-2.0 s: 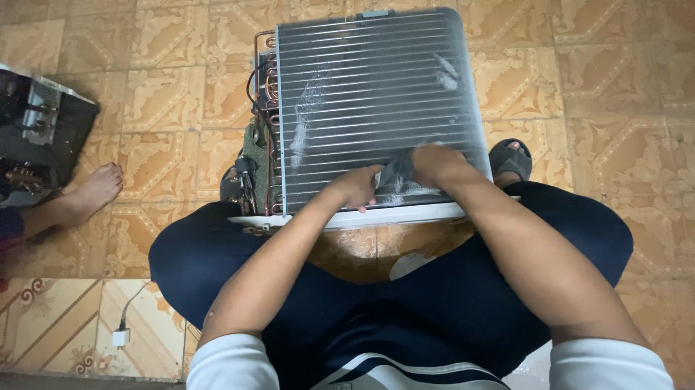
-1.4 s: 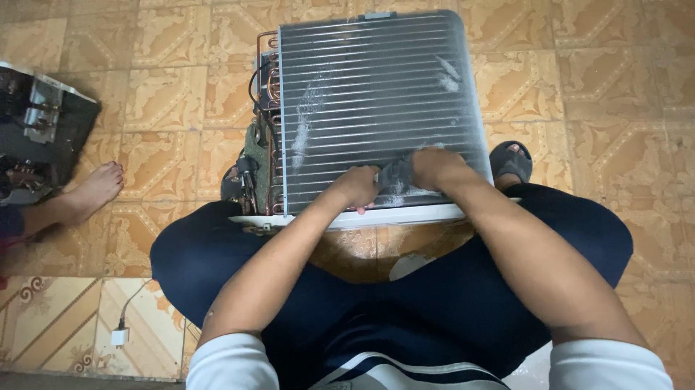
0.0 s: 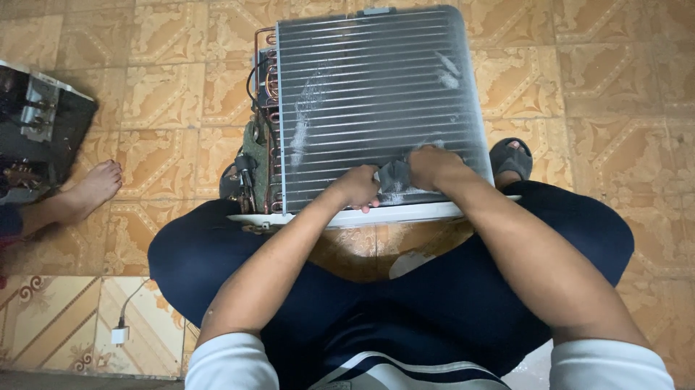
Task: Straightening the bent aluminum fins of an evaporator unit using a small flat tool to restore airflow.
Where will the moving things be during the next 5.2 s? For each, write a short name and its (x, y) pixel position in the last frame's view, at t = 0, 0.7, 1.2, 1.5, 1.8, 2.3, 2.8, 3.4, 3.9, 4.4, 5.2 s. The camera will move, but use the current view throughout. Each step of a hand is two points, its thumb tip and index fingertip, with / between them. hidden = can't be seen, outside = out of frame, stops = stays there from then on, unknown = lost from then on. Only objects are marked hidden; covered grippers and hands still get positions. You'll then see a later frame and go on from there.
right hand: (418, 171)/(422, 175) (418, 173)/(423, 175) (421, 175)/(424, 178) (420, 174)/(422, 178) (417, 178)/(420, 184) (420, 173)/(423, 178) (419, 180)/(420, 182) (420, 177)/(421, 179) (413, 182)/(416, 187) (420, 168)/(423, 175) (421, 181)/(421, 182)

